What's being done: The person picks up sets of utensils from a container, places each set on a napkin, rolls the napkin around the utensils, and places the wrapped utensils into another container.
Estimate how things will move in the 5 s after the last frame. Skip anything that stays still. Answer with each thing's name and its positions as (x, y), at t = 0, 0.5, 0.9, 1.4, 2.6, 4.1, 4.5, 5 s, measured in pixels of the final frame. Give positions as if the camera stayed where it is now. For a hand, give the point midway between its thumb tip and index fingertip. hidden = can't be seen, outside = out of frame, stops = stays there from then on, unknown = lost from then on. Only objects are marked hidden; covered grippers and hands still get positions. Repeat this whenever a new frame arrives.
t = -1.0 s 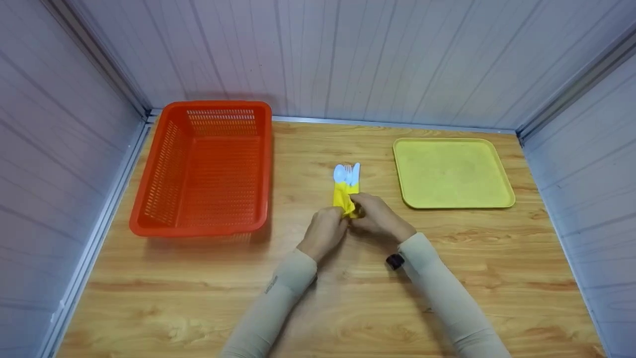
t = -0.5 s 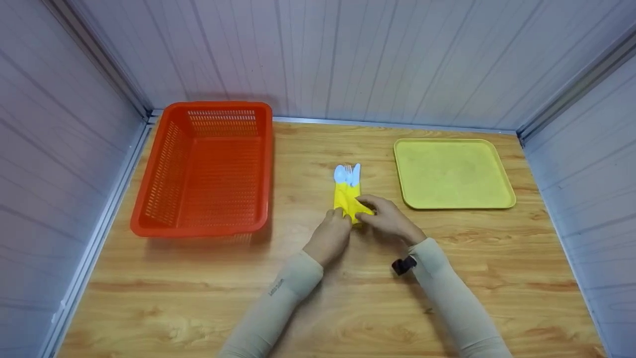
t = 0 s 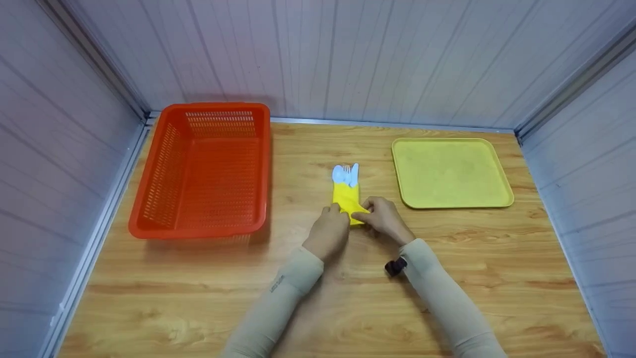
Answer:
yellow napkin bundle with plastic utensils: (346, 196) (347, 197) (348, 196) (349, 196) (347, 200) (338, 200) (332, 197) (335, 195)
left hand: (339, 220) (335, 203) (343, 208) (344, 206) (342, 213) (338, 215) (336, 210) (338, 206)

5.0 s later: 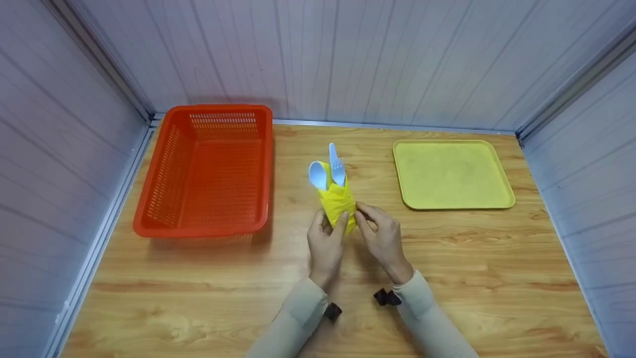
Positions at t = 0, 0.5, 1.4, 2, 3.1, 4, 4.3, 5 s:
yellow napkin bundle with plastic utensils: (336, 195) (348, 194) (350, 201) (348, 201) (261, 134) (240, 158) (245, 167) (250, 171)
left hand: (339, 206) (347, 207) (348, 215) (346, 216) (261, 152) (234, 165) (238, 172) (243, 177)
right hand: (351, 207) (356, 215) (357, 223) (355, 222) (365, 221) (364, 223) stops

